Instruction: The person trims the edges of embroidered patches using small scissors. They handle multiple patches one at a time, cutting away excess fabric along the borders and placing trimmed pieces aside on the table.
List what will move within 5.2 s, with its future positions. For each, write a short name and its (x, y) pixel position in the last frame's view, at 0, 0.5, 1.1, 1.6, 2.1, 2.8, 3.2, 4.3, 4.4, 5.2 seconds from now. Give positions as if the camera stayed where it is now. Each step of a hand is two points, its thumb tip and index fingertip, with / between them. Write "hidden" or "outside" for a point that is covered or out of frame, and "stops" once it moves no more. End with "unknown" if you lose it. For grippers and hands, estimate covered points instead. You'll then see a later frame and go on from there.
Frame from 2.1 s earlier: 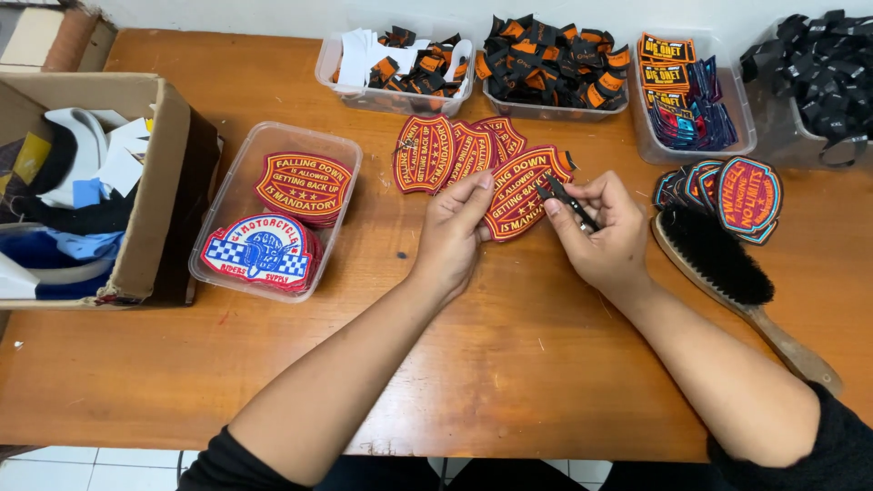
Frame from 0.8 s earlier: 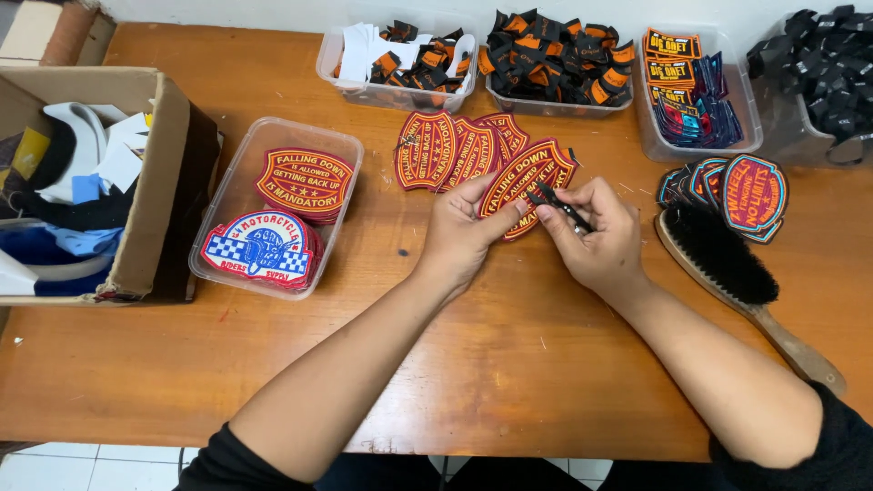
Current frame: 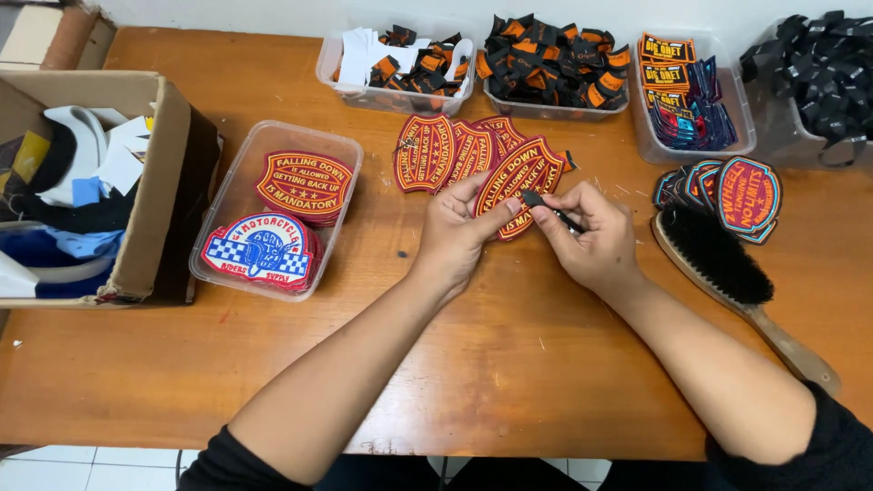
red and yellow embroidered patch: (518, 188) (517, 188) (521, 189) (533, 211) (519, 217) (507, 209) stops
small black thread snips: (554, 211) (551, 211) (572, 196) (600, 192) (592, 199) (567, 206) (567, 206) (556, 206) (555, 207) (579, 188)
left hand: (517, 200)/(508, 169) (516, 202)/(507, 171) (519, 201)/(508, 168) (537, 228)/(532, 180) (530, 216)/(523, 176) (514, 199)/(509, 174) (518, 203)/(513, 176) (514, 197)/(506, 169) stops
right hand: (541, 208)/(552, 204) (541, 208)/(549, 206) (564, 193)/(566, 192) (581, 174)/(572, 176) (565, 187)/(565, 195) (546, 198)/(557, 189) (546, 200)/(554, 191) (537, 200)/(537, 202) (536, 201)/(537, 202) (568, 183)/(564, 176)

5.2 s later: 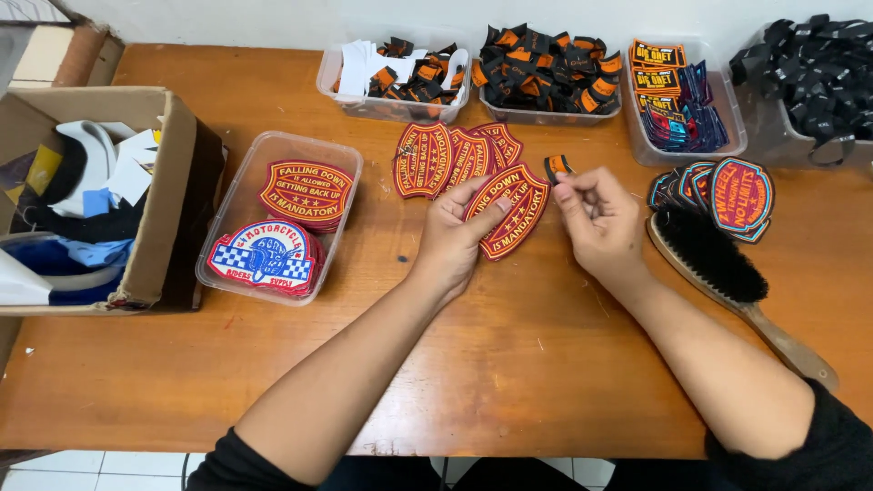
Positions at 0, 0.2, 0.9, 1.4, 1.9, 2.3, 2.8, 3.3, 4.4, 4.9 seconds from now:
red and yellow embroidered patch: (506, 211) (517, 223) (517, 224) (518, 223) (512, 217) (513, 217) (514, 216) (524, 230) (516, 218) (513, 215)
small black thread snips: (573, 191) (581, 200) (580, 199) (578, 199) (558, 211) (557, 210) (559, 211) (566, 202) (561, 206) (558, 206)
left hand: (509, 201)/(503, 177) (520, 211)/(519, 185) (521, 215)/(527, 189) (520, 211)/(527, 187) (514, 207)/(519, 181) (515, 207)/(519, 180) (515, 207)/(521, 180) (529, 220)/(535, 195) (518, 208)/(521, 180) (514, 207)/(516, 182)
right hand: (562, 186)/(558, 179) (527, 220)/(567, 163) (554, 194)/(553, 195) (544, 197)/(555, 189) (534, 204)/(540, 182) (536, 201)/(539, 176) (537, 201)/(541, 176) (549, 192)/(556, 179) (538, 198)/(544, 183) (536, 199)/(543, 182)

